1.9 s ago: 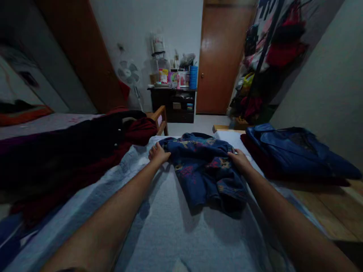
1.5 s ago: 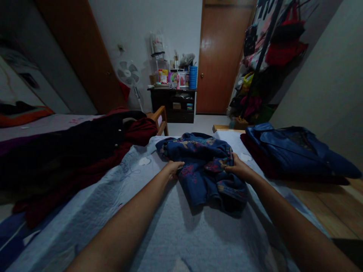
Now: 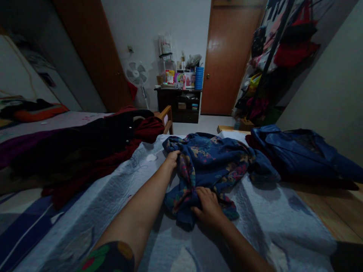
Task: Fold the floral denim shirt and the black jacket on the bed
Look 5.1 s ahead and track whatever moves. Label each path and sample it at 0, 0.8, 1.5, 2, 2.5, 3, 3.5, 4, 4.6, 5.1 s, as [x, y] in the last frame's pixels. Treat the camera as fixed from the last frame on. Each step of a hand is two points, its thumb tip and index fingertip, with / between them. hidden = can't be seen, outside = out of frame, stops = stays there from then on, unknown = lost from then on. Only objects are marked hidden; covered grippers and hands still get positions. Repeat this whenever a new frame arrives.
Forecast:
floral denim shirt: [209, 168] [203, 175] [199, 175] [195, 187] [202, 204] [201, 193] [200, 188] [201, 190] stops
right hand: [194, 209]/[192, 192] [204, 200]/[202, 193] [217, 229]/[206, 206] [232, 215]/[227, 191] [276, 236]/[266, 221] [242, 225]/[247, 202] [209, 246]/[201, 236] [202, 269]/[197, 243] [241, 237]/[232, 222] [263, 251]/[250, 249]

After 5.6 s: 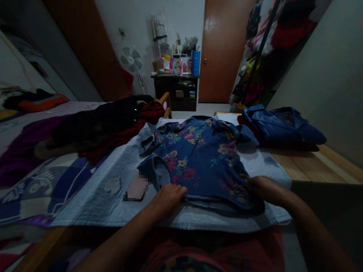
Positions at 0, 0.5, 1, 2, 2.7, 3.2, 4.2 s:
left hand: [178, 200]/[185, 196] [178, 209]/[182, 206] [142, 179]/[155, 165] [127, 199]/[139, 192] [177, 132]/[179, 128] [175, 127]/[176, 126] [179, 120]/[176, 120]

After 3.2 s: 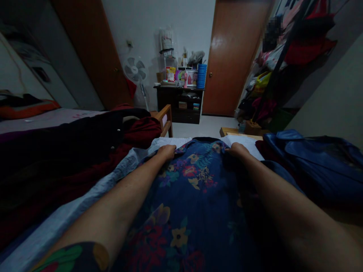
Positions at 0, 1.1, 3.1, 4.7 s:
floral denim shirt: [201, 201] [198, 197] [195, 194] [197, 194]
left hand: [173, 153]/[174, 151] [179, 142]/[175, 142] [178, 151]/[173, 140] [188, 153]/[180, 147]
right hand: [225, 151]/[230, 151] [214, 146]/[215, 151] [215, 145]/[215, 145] unknown

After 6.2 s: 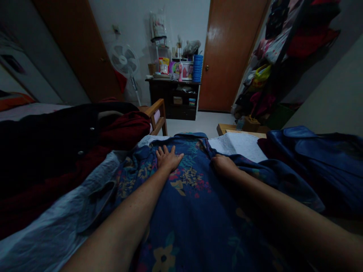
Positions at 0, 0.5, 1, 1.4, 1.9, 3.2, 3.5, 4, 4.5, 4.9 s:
floral denim shirt: [193, 201] [193, 201] [194, 201] [194, 201] [193, 200] [194, 206] [195, 211] [189, 221] [193, 228] [192, 230]
right hand: [215, 162]/[214, 165] [217, 158]/[221, 155] [224, 153]/[224, 150] [224, 142]/[224, 142] [203, 150]/[207, 145] [188, 175]/[189, 164] [210, 175]/[216, 166] [184, 221]/[192, 199] [161, 229]/[166, 203] [153, 243]/[162, 210]

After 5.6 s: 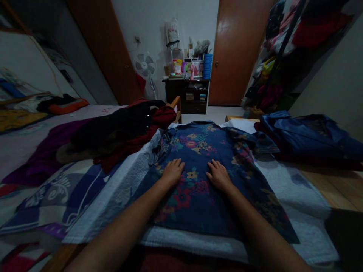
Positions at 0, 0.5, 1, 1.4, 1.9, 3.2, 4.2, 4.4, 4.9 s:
left hand: [180, 170]/[185, 164] [168, 181]/[169, 171] [194, 200]/[194, 185] [207, 210]/[209, 197] [213, 202]/[210, 201] [226, 195]/[225, 182] [233, 213]/[237, 201] [234, 215]/[236, 197] [240, 217]/[237, 196]
right hand: [206, 173]/[207, 164] [218, 184]/[218, 174] [223, 207]/[219, 191] [225, 185]/[223, 177] [226, 190]/[222, 179] [236, 172]/[234, 175] [263, 203]/[262, 199] [268, 203]/[266, 196] [270, 199]/[270, 203]

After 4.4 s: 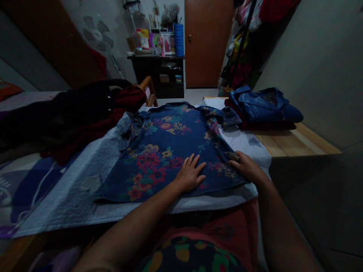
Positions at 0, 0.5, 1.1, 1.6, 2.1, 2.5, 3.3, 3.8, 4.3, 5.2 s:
left hand: [205, 177]/[206, 164] [209, 177]/[207, 163] [210, 170]/[209, 160] [212, 163]/[211, 150] [210, 164]/[210, 150] [207, 137]/[209, 136] [199, 122]/[195, 119] [201, 122]/[197, 117] unknown
right hand: [229, 162]/[228, 158] [230, 158]/[231, 162] [231, 158]/[232, 157] [226, 128]/[227, 122] [238, 110]/[241, 108] [226, 113]/[221, 110] [252, 137]/[254, 133] [260, 126]/[261, 129] [262, 114]/[265, 114] [231, 165]/[232, 163]

